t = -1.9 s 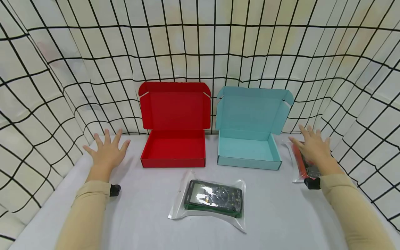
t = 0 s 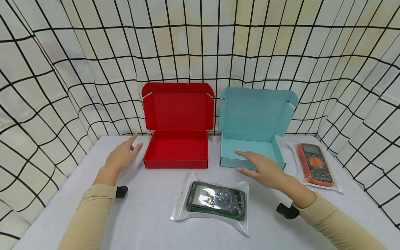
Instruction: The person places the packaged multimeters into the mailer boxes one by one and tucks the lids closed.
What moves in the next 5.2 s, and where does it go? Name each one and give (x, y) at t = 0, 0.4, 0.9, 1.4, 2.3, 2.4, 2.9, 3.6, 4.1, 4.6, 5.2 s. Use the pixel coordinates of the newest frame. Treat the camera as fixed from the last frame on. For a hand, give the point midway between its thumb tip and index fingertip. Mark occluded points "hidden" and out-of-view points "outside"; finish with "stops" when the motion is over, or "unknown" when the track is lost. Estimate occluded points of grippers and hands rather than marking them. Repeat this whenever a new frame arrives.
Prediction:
green multimeter in clear plastic bag: (216, 200) (216, 200) (216, 200) (215, 200) (213, 197) (213, 196) (214, 181) (211, 163) (201, 155) (191, 146) (184, 141)
left hand: (134, 139) (139, 142) (144, 146) (149, 149) stops
right hand: (228, 160) (211, 180) (200, 193) (198, 203) (196, 201) (197, 199) (198, 185) (197, 165) (188, 157) (179, 148) (173, 144)

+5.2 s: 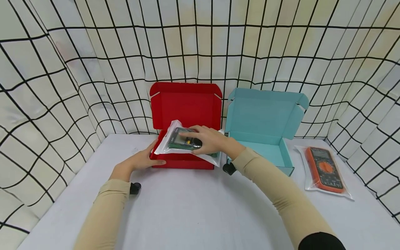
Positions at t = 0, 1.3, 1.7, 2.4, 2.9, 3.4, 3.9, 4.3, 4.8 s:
green multimeter in clear plastic bag: (191, 141) (184, 135) (188, 141) (187, 150) (185, 151) (184, 152) stops
red mailer box: (186, 123) (186, 123) (186, 123) (186, 123) (186, 123) (183, 132) stops
left hand: (155, 149) (156, 150) (155, 149) (155, 150) (155, 151) (153, 151) (150, 148) (149, 147) (140, 132)
right hand: (180, 144) (170, 141) (175, 147) (173, 154) (173, 154) (172, 156) (171, 159) (178, 144) (202, 124)

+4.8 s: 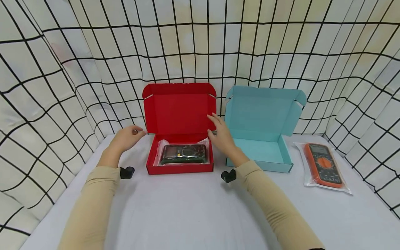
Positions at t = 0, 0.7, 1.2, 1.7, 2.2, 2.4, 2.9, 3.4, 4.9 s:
red mailer box: (180, 133) (180, 134) (180, 133) (180, 135) (179, 137) (179, 138) (179, 141) (179, 141) (179, 149)
left hand: (139, 132) (140, 115) (141, 118) (139, 120) (139, 124) (139, 126) (140, 131) (136, 131) (139, 139)
right hand: (200, 123) (200, 121) (202, 120) (202, 124) (200, 130) (201, 131) (201, 135) (202, 138) (202, 141)

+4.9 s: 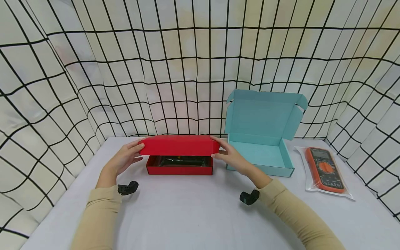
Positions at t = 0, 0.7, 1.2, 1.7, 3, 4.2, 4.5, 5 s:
left hand: (140, 141) (143, 147) (146, 148) (152, 151) (161, 155) stops
right hand: (203, 144) (202, 155) (202, 157) (201, 163) (202, 170) (208, 177) (208, 178) (204, 180)

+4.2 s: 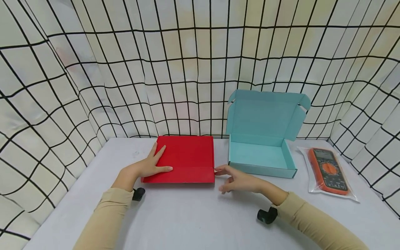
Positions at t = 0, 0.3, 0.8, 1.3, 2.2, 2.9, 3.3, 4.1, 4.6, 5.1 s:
left hand: (162, 156) (162, 156) (162, 156) (162, 152) (150, 157) (144, 168) (144, 171) (143, 169) (145, 167) (147, 162)
right hand: (209, 178) (209, 179) (205, 181) (200, 169) (198, 165) stops

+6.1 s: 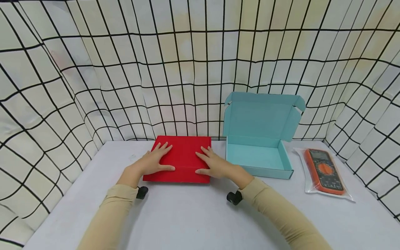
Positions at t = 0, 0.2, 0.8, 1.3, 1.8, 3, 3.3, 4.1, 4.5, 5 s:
left hand: (166, 156) (167, 159) (166, 162) (165, 162) (165, 162) (164, 160) (164, 160) (168, 158) (169, 152) (179, 146)
right hand: (189, 162) (189, 164) (191, 167) (191, 166) (191, 166) (191, 164) (191, 164) (201, 159) (216, 152) (242, 143)

